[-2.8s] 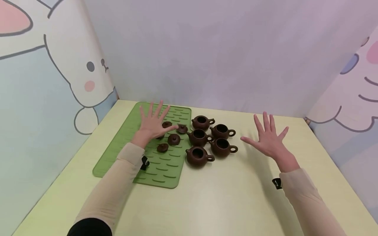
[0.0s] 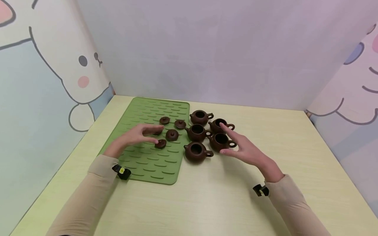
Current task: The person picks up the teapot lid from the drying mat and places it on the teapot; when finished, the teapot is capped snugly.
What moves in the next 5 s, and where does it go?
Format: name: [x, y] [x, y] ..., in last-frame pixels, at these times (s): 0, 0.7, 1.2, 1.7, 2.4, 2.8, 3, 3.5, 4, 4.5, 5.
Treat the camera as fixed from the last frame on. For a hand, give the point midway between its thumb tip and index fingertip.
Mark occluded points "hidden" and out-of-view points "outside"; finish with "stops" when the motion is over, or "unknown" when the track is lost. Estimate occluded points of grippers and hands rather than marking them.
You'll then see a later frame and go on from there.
small brown clay teapot lid: [161, 144] [161, 144] [161, 144] [161, 143] [166, 139] [169, 138] [171, 138] [178, 138] [185, 140] [192, 143] [195, 146]
left hand: [159, 135] [161, 139] [160, 140] [160, 140] [164, 136] [168, 135] [170, 135] [178, 136] [185, 137] [192, 140] [196, 145]
right hand: [221, 138] [216, 149] [213, 154] stops

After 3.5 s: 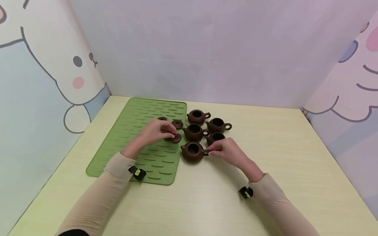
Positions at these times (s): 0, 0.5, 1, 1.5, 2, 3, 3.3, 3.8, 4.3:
small brown clay teapot lid: [175, 138] [183, 140] [189, 143] [193, 146] stops
left hand: [175, 136] [182, 137] [189, 140] [193, 144] [194, 148] [187, 132] [182, 130] [176, 130] [172, 132]
right hand: [209, 155] [208, 155] [209, 155] [209, 155] [208, 154] [222, 144] [228, 141] [235, 138] [236, 140]

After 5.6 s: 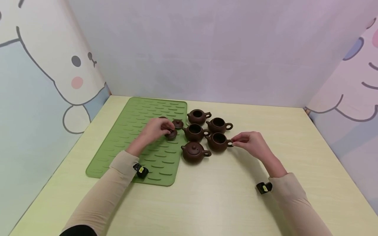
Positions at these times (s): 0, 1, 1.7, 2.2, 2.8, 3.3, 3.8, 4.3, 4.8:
small brown clay teapot lid: [171, 134] [183, 127] [196, 128] [207, 131] [217, 136] [220, 139] stops
left hand: [171, 131] [183, 124] [196, 124] [209, 127] [220, 132] [223, 136] [223, 137] [219, 129] [204, 121]
right hand: [234, 144] [234, 145] [234, 144] [234, 144] [234, 144] [234, 144] [234, 143] [232, 136] [225, 130]

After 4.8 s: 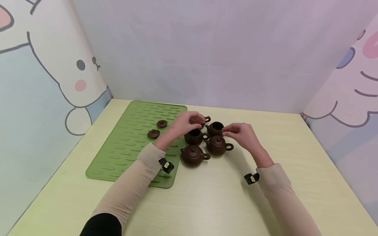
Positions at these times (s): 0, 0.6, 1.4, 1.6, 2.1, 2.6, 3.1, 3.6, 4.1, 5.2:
small brown clay teapot lid: [154, 134] [154, 134] [154, 134] [154, 134] [154, 134] [154, 134] [157, 129] [169, 123] [181, 122] [195, 131]
left hand: [203, 124] [181, 120] [158, 124] [156, 125] [153, 127] [153, 129] [157, 124] [169, 118] [182, 117] [198, 127]
right hand: [223, 133] [215, 131] [209, 132] [209, 132] [208, 132] stops

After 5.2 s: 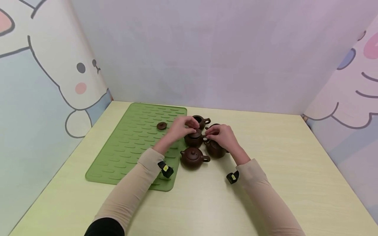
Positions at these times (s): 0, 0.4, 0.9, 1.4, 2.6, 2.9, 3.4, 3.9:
small brown clay teapot lid: [177, 130] [177, 130] [177, 130] [177, 130] [177, 130] [179, 126] [189, 118] [207, 121]
left hand: [198, 129] [198, 131] [191, 123] [182, 122] [178, 127] [179, 123] [189, 115] [207, 118]

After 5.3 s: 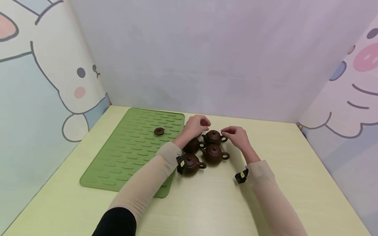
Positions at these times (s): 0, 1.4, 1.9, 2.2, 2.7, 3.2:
small brown clay teapot lid: [159, 131] [159, 131] [159, 131] [160, 129] [173, 122] [190, 122]
left hand: [210, 127] [161, 125] [158, 128] [160, 126] [174, 119] [191, 120]
right hand: [223, 132] [207, 125] stops

